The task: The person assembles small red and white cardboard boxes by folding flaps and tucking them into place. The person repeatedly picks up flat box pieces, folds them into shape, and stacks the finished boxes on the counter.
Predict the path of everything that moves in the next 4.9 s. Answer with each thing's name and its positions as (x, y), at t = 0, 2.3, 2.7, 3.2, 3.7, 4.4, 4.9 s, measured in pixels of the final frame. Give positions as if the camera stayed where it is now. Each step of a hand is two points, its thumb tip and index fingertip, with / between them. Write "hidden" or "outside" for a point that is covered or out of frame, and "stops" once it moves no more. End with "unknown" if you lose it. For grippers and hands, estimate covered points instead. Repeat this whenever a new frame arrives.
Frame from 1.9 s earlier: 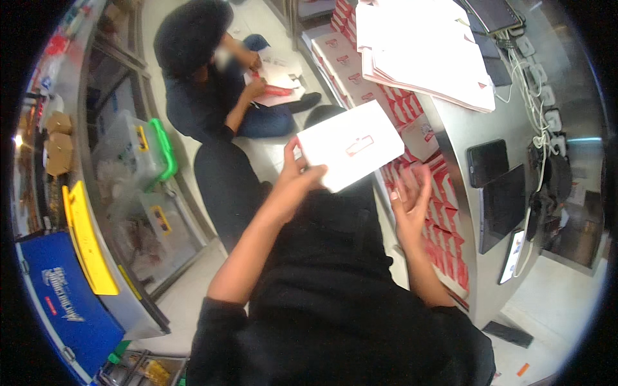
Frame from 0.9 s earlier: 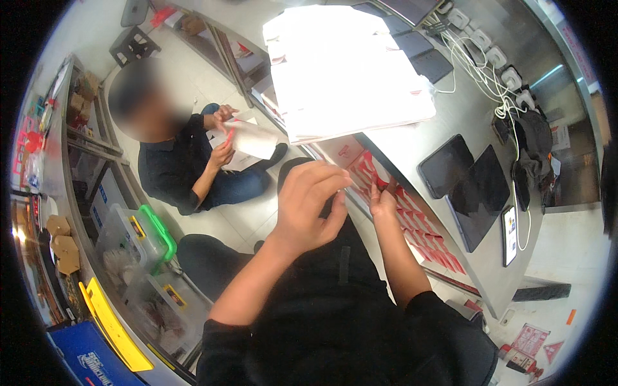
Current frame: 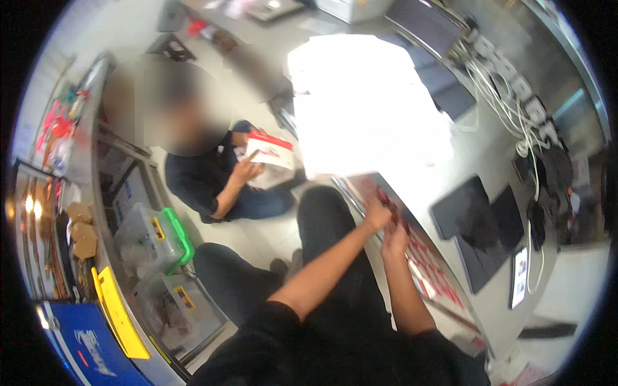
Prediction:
red and white cardboard box: (365, 106) (377, 107) (385, 97) (374, 96) (371, 105) (358, 100) (362, 96)
left hand: (395, 208)/(383, 193) (388, 133)/(384, 132) (389, 131)/(385, 131) (389, 169)/(393, 151) (374, 171)/(389, 158) (375, 157)/(382, 148) (379, 162)/(390, 141)

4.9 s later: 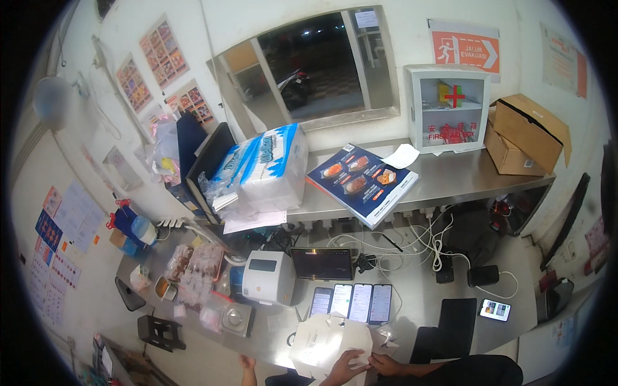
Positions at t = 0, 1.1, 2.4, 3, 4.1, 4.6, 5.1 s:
red and white cardboard box: (331, 349) (339, 352) hidden hidden hidden hidden outside
left hand: (369, 368)/(364, 352) (306, 362)/(305, 359) outside outside unknown
right hand: (368, 359)/(363, 358) (380, 348)/(390, 338) unknown

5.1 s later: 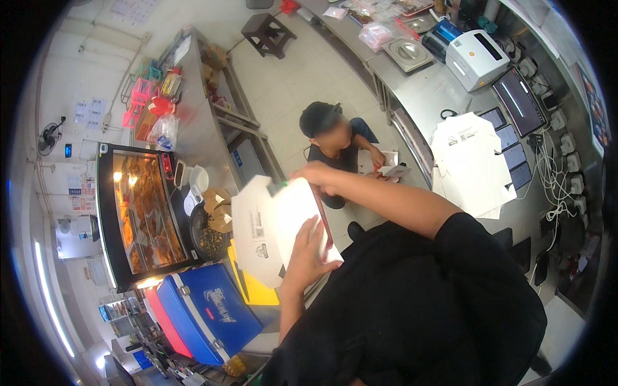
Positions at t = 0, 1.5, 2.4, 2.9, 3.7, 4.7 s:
red and white cardboard box: (290, 227) (318, 247) (312, 235) (309, 240) (323, 246) (375, 227)
left hand: (337, 258)/(322, 222) (315, 258)/(316, 253) (300, 260)/(295, 256) (304, 255)/(297, 246) (323, 251)/(315, 243) (371, 230)/(362, 218)
right hand: (291, 174)/(295, 179) (321, 246)/(316, 239) (317, 233)/(311, 228) (320, 249)/(307, 237) (321, 249)/(311, 244) (371, 212)/(370, 210)

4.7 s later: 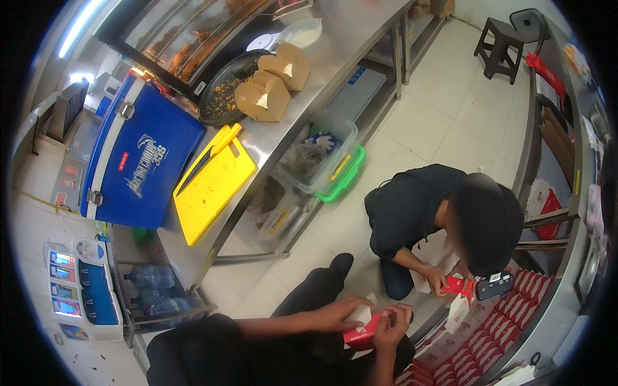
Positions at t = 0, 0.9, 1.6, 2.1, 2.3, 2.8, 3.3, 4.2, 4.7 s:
red and white cardboard box: (365, 328) (344, 353) (322, 347) (318, 354) (323, 356) (331, 348) (344, 346) (319, 368) outside
left hand: (359, 325)/(372, 304) (335, 344)/(351, 335) (300, 309)/(315, 304) (303, 316)/(326, 318) (304, 322)/(326, 321) (304, 315)/(322, 303) (325, 319)/(331, 313) (318, 352)/(328, 345) outside
right hand: (385, 312)/(387, 309) (356, 348)/(361, 347) (348, 385)/(359, 374) outside/(339, 381) (313, 385)/(339, 383) (327, 384)/(363, 371) (346, 370)/(370, 366) (329, 379)/(344, 371) outside

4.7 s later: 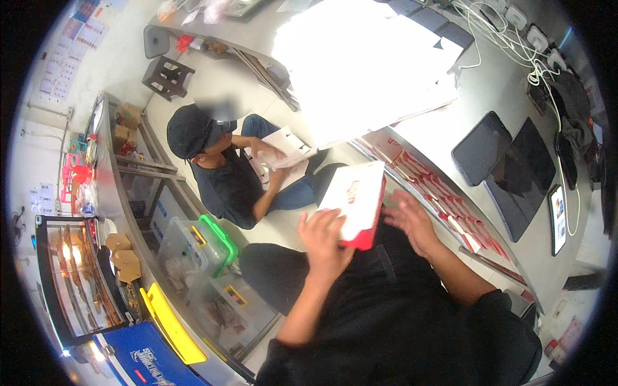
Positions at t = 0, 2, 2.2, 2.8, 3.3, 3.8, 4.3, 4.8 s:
red and white cardboard box: (359, 66) (359, 66) (374, 61) (263, 102) (255, 256) (276, 274) (274, 273) (278, 265)
left hand: (353, 238)/(344, 215) (413, 220)/(397, 157) (418, 98)/(391, 80) (241, 200)/(231, 160) (250, 311)/(265, 262) (278, 273)/(277, 262) (274, 280)/(283, 270) (275, 274)/(287, 263)
right hand: (399, 204)/(394, 191) (363, 216)/(369, 198) (367, 217)/(372, 200) (339, 243)/(349, 197) (300, 286)/(273, 265) (312, 256)/(286, 242) (312, 304)/(286, 289) (310, 287)/(288, 276)

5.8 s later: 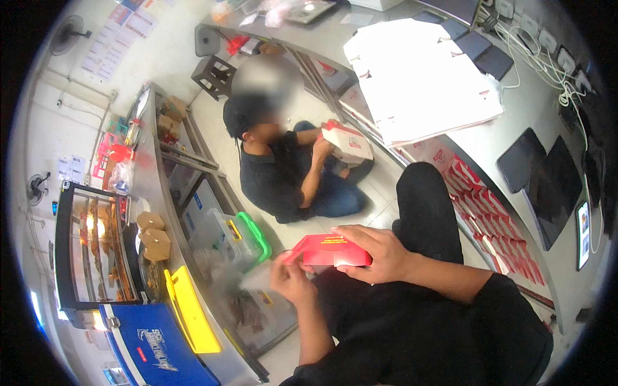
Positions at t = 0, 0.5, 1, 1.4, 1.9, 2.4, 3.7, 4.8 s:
red and white cardboard box: (323, 253) (332, 257) (343, 240) (347, 266) (350, 255) (353, 257) (341, 250) (351, 258)
left hand: (288, 256)/(288, 248) (315, 238)/(318, 234) (386, 293)/(378, 255) (362, 282)/(362, 281) (351, 280)/(355, 276) (359, 274)/(362, 269) (332, 262)/(329, 250) (327, 275)/(332, 268)
right hand: (343, 269)/(337, 229) (347, 223)/(341, 200) (366, 191)/(364, 194) (361, 253)/(353, 241) (372, 253)/(373, 249) (370, 269)/(367, 262) (354, 263)/(344, 242) (360, 253)/(354, 248)

